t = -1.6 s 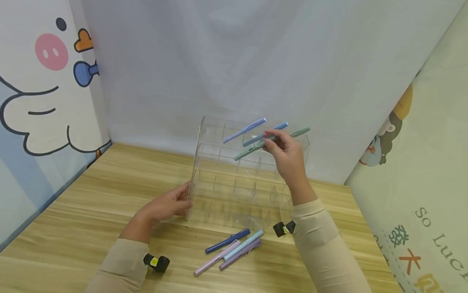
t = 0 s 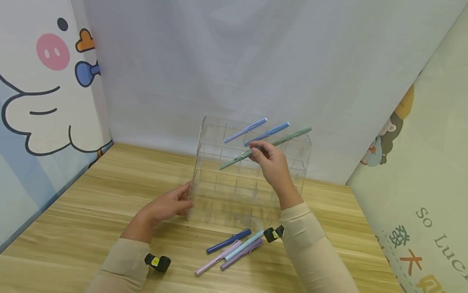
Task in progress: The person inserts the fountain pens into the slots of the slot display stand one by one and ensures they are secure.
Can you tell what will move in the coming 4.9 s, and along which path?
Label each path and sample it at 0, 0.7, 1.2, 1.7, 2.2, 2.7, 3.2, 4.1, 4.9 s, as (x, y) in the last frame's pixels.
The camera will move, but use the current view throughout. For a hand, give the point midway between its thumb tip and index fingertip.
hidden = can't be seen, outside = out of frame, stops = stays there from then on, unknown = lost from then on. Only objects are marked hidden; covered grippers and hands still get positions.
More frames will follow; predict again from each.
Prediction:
right hand: (247, 147) (250, 145) (267, 151) (282, 171) (279, 192) (260, 217) (250, 237) (255, 246) (260, 241)

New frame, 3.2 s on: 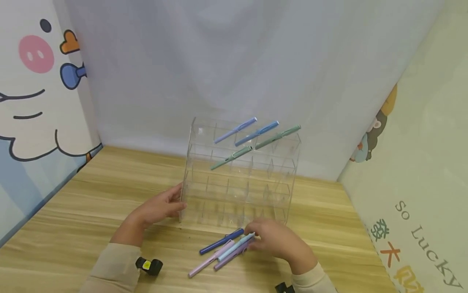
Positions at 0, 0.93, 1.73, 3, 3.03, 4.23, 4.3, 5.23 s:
purple fountain pen: (235, 254) (235, 257) (239, 254) (283, 203) (285, 202) (274, 149) (273, 150) (253, 161)
right hand: (243, 236) (248, 245) (253, 240) (290, 189) (292, 187) (285, 140) (282, 140) (265, 149)

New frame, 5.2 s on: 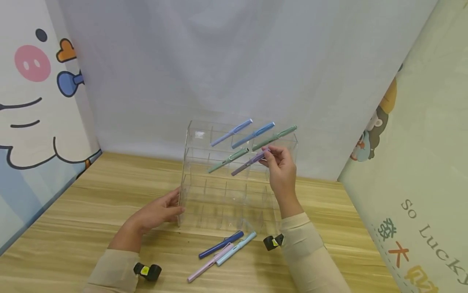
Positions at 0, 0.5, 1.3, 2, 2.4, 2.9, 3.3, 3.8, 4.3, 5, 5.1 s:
right hand: (262, 150) (262, 152) (263, 153) (290, 163) (284, 181) (251, 212) (241, 224) (239, 231) (242, 237) (252, 245) (251, 244)

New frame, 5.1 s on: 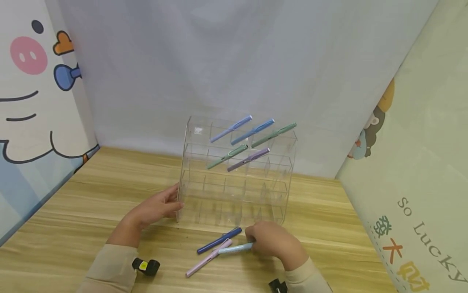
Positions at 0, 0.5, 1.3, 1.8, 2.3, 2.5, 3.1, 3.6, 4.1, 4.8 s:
pale sky-blue fountain pen: (241, 247) (243, 219) (276, 186) (293, 168) (295, 143) (291, 144) (276, 157) (274, 159) (269, 161) (268, 162)
right hand: (250, 240) (248, 216) (283, 181) (303, 156) (301, 131) (295, 132) (282, 143) (279, 145) stops

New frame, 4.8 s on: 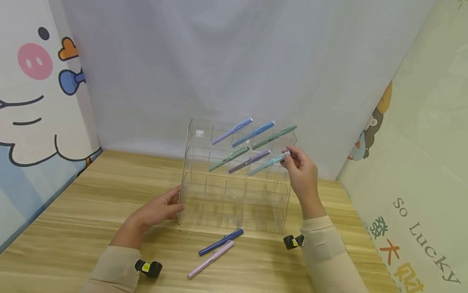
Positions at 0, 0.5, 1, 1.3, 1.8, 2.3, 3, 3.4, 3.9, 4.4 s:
light pink fountain pen: (211, 260) (211, 260) (211, 260) (211, 260) (211, 260) (211, 260) (211, 258) (214, 254) (224, 234) (238, 199)
right hand: (280, 150) (289, 150) (272, 169) (249, 195) (228, 234) (223, 245) (225, 247) (228, 243) (234, 224) (245, 189)

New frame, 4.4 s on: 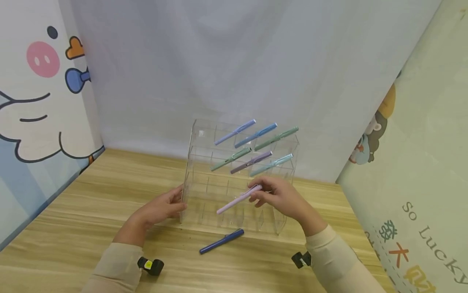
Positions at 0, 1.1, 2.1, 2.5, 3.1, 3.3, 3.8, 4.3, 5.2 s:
light pink fountain pen: (239, 199) (252, 163) (239, 179) (235, 182) (230, 184) stops
right hand: (246, 190) (259, 153) (242, 168) (239, 171) (234, 175) (233, 176) (231, 176) (231, 175) (257, 186)

